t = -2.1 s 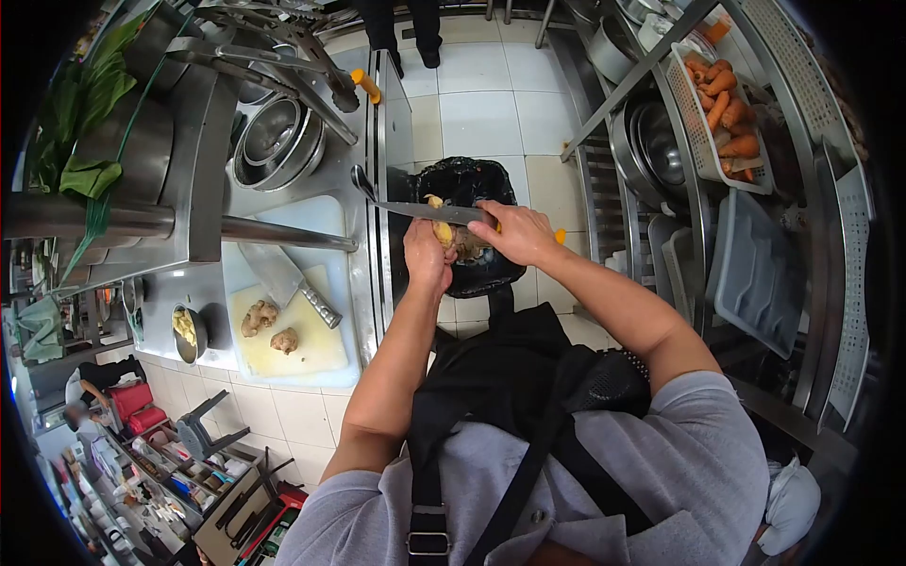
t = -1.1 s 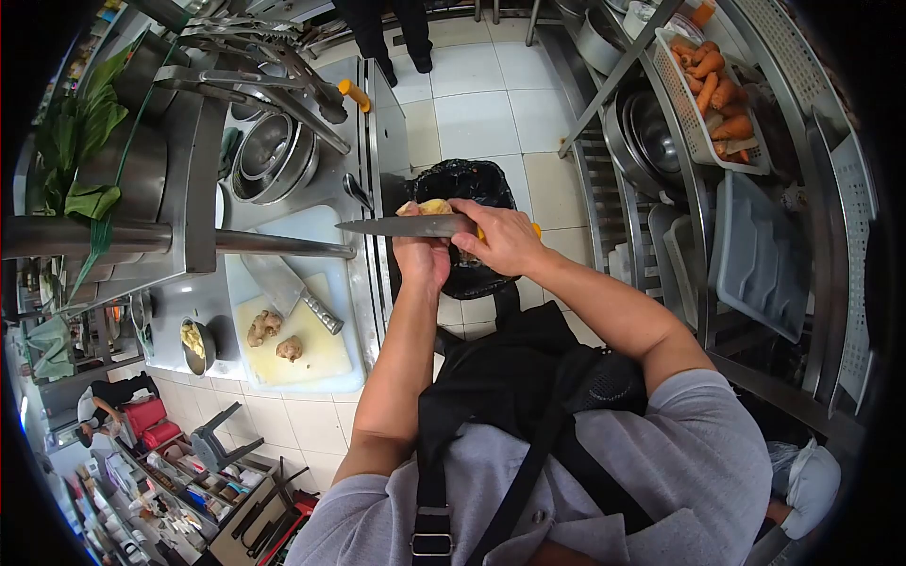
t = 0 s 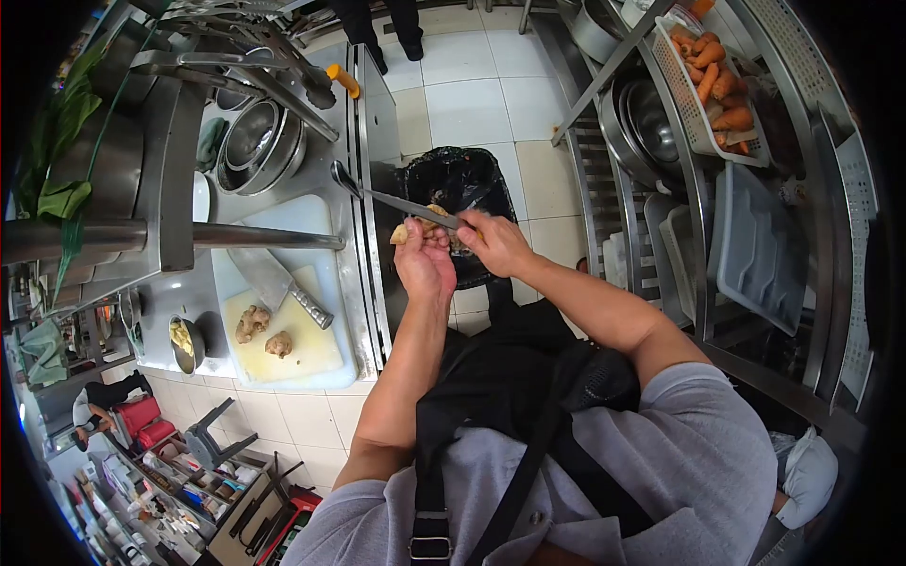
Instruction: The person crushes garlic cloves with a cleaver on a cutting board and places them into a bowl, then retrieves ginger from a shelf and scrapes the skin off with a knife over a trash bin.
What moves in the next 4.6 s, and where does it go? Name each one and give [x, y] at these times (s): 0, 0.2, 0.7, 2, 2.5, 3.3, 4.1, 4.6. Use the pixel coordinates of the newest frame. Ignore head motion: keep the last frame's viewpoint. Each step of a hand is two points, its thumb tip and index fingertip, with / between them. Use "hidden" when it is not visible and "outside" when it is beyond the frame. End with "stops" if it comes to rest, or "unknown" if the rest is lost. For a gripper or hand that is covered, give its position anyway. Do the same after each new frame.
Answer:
yellow-handled knife: [444, 221] [474, 235] [434, 237] [461, 208] [447, 238] [451, 219] [431, 243] [436, 232]
long ginger piece: [422, 222] [430, 230] [417, 214] [427, 236] [416, 222] [421, 239] [412, 222] [404, 229]
left hand: [405, 218]/[420, 211] [421, 220]/[432, 219] [401, 203]/[417, 192] [412, 222]/[432, 211] [399, 213]/[420, 202] [401, 215]/[417, 213] [396, 211]/[412, 208] [385, 221]/[397, 216]
right hand: [455, 229]/[458, 218] [491, 240]/[499, 246] [446, 248]/[450, 211] [476, 214]/[492, 211] [457, 243]/[480, 235] [461, 228]/[479, 225] [440, 253]/[455, 228] [445, 242]/[457, 226]

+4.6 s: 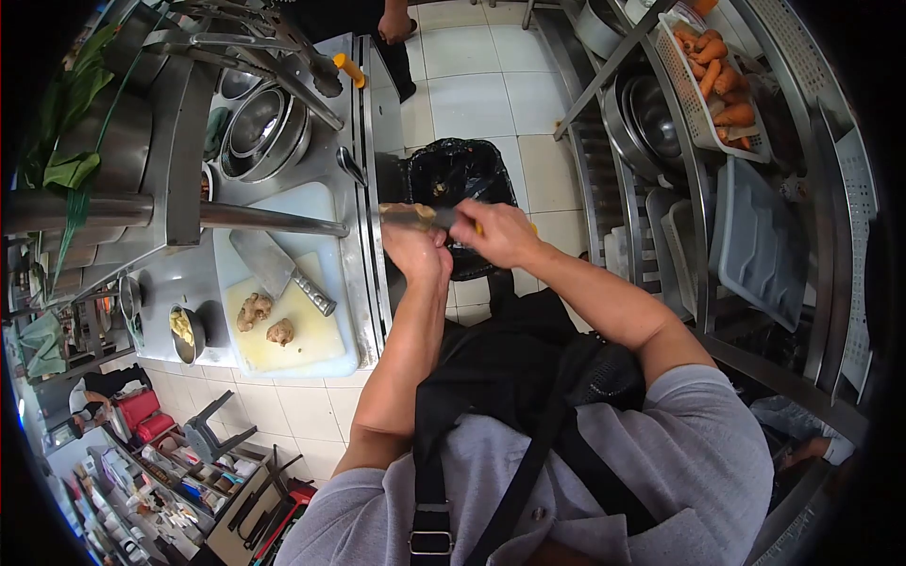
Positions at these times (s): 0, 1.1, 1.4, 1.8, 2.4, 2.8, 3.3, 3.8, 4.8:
yellow-handled knife: [442, 218] [442, 219] [461, 201] [438, 234] [464, 206] [433, 222] [429, 231] [437, 226] [433, 223]
long ginger piece: [409, 214] [416, 213] [424, 229] [426, 219] [435, 237] [411, 207] [415, 205] [420, 215] [433, 226]
left hand: [391, 206]/[402, 202] [394, 202]/[419, 203] [406, 212]/[425, 216] [411, 208]/[434, 212] [415, 215]/[445, 214] [401, 192]/[423, 193] [389, 189]/[411, 194] [399, 202]/[422, 211] [415, 202]/[443, 222]
right hand: [450, 227]/[462, 213] [450, 225]/[462, 212] [473, 208]/[486, 210] [446, 240]/[465, 230] [476, 211]/[487, 215] [447, 229]/[455, 211] [442, 240]/[458, 220] [449, 230]/[461, 221] [446, 229]/[459, 213]

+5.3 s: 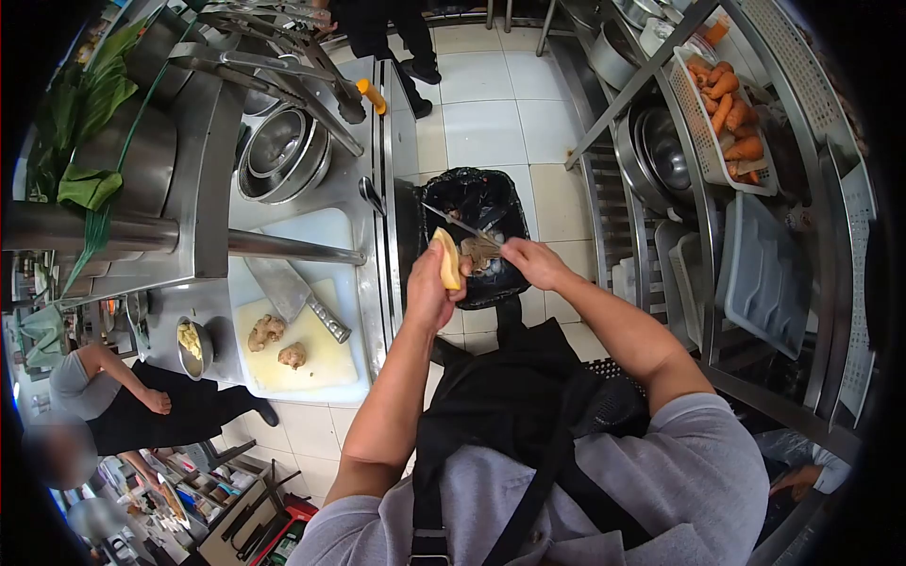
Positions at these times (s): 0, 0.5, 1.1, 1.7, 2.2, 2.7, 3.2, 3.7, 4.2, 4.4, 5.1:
yellow-handled knife: [484, 236] [461, 248] [479, 229] [445, 260] [444, 251] [462, 222] [445, 252] [457, 245] [458, 247] [454, 253] [453, 267]
long ginger piece: [447, 259] [448, 237] [439, 253] [432, 236] [428, 232] [422, 238] [431, 234] [443, 258] [452, 265] [450, 259] [436, 242]
left hand: [432, 234]/[455, 246] [425, 219]/[448, 230] [416, 228]/[448, 239] [409, 216]/[431, 216] [410, 214]/[428, 212] [405, 216]/[426, 212] [421, 221]/[434, 218] [423, 236]/[446, 236] [434, 244]/[444, 241] [432, 240]/[441, 237] [409, 226]/[432, 224]
right hand: [500, 246]/[507, 250] [473, 256]/[492, 245] [491, 234]/[505, 247] [454, 272]/[472, 252] [450, 262]/[468, 242] [476, 231]/[489, 226] [455, 260]/[477, 250] [469, 249]/[484, 248] [467, 254]/[487, 254] [465, 259]/[485, 257] [465, 278]/[482, 257]

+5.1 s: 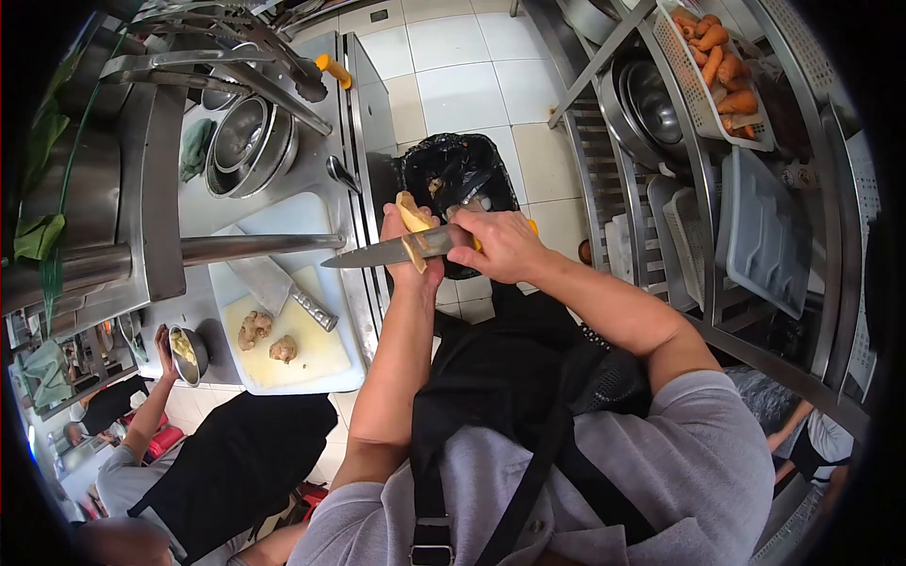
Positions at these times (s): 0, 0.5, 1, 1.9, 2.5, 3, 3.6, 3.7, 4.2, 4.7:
yellow-handled knife: [433, 242] [445, 235] [468, 217] [470, 228] [464, 224] [458, 231] [460, 228] [464, 215] [502, 204] [568, 203]
long ginger piece: [413, 216] [423, 209] [432, 222] [448, 231] [439, 236] [442, 226] [444, 225] [450, 229] [494, 238] [470, 213]
left hand: [383, 203]/[407, 198] [400, 197]/[415, 193] [412, 204]/[428, 201] [435, 208]/[451, 200] [419, 213]/[436, 207] [421, 203]/[434, 197] [427, 205]/[437, 196] [432, 208]/[443, 202] [499, 240]/[481, 193] [471, 223]/[458, 194]
right hand: [447, 253]/[464, 228] [456, 243]/[477, 222] [477, 226]/[496, 216] [477, 236]/[498, 225] [478, 229]/[494, 228] [468, 238]/[487, 229] [465, 234]/[486, 230] [470, 221]/[489, 222] [515, 219]/[518, 172] [583, 226]/[589, 185]

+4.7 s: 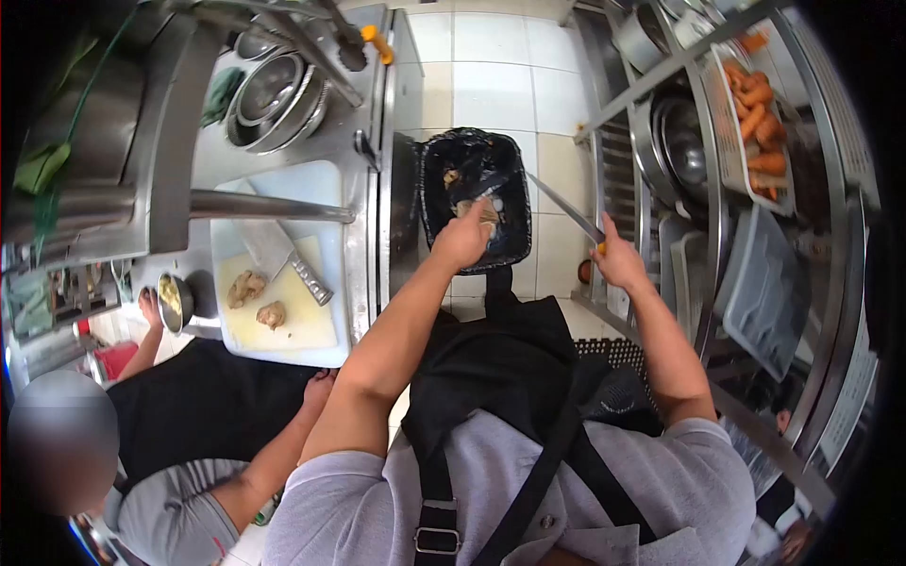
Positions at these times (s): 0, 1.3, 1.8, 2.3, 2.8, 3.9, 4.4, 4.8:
yellow-handled knife: [583, 224] [533, 197] [487, 197] [481, 191] [472, 202] [469, 219] [488, 200] [469, 220]
long ginger piece: [486, 214] [251, 318] stops
short, rounded ginger piece: [270, 314] [386, 249] [471, 172] [475, 182] [472, 199] [456, 196] [460, 213] [454, 208]
left hand: [484, 224]/[477, 192] [361, 244]/[372, 210] [449, 158]/[464, 159] [455, 166]/[462, 175] [446, 184]/[452, 191] [433, 178]/[445, 178] [436, 192]/[449, 193] [432, 190]/[448, 192]
right hand: [594, 249]/[608, 210] [545, 216]/[539, 204] [499, 211]/[506, 167] [488, 203]/[500, 162] [482, 211]/[490, 183] [472, 228]/[485, 177] [496, 209]/[509, 188] [475, 227]/[492, 222]

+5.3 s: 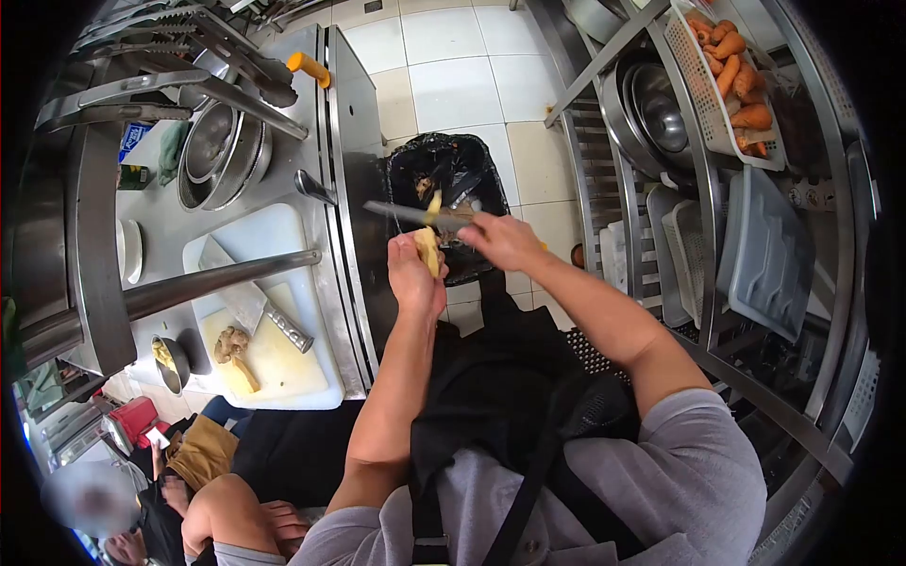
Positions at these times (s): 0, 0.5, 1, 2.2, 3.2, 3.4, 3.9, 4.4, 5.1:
yellow-handled knife: [449, 221] [429, 253] [425, 256] [443, 227] [416, 240] [412, 243] [423, 229] [404, 258] [427, 222]
short, rounded ginger piece: [426, 250] [403, 235] [410, 232] [413, 254] [405, 241] [407, 239] [393, 252] [391, 235] [393, 245]
left hand: [401, 230]/[420, 230] [376, 223]/[405, 222] [381, 221]/[414, 221] [381, 234]/[411, 236] [378, 223]/[404, 218] [374, 224]/[404, 226] [361, 231]/[397, 232] [357, 226]/[383, 226] [360, 228]/[383, 224]
right hand: [459, 233]/[481, 230] [438, 258]/[457, 243] [431, 269]/[449, 241] [451, 235]/[470, 233] [424, 247]/[449, 234] [421, 249]/[449, 237] [434, 237]/[453, 231] [413, 267]/[433, 248] [433, 229]/[458, 234]

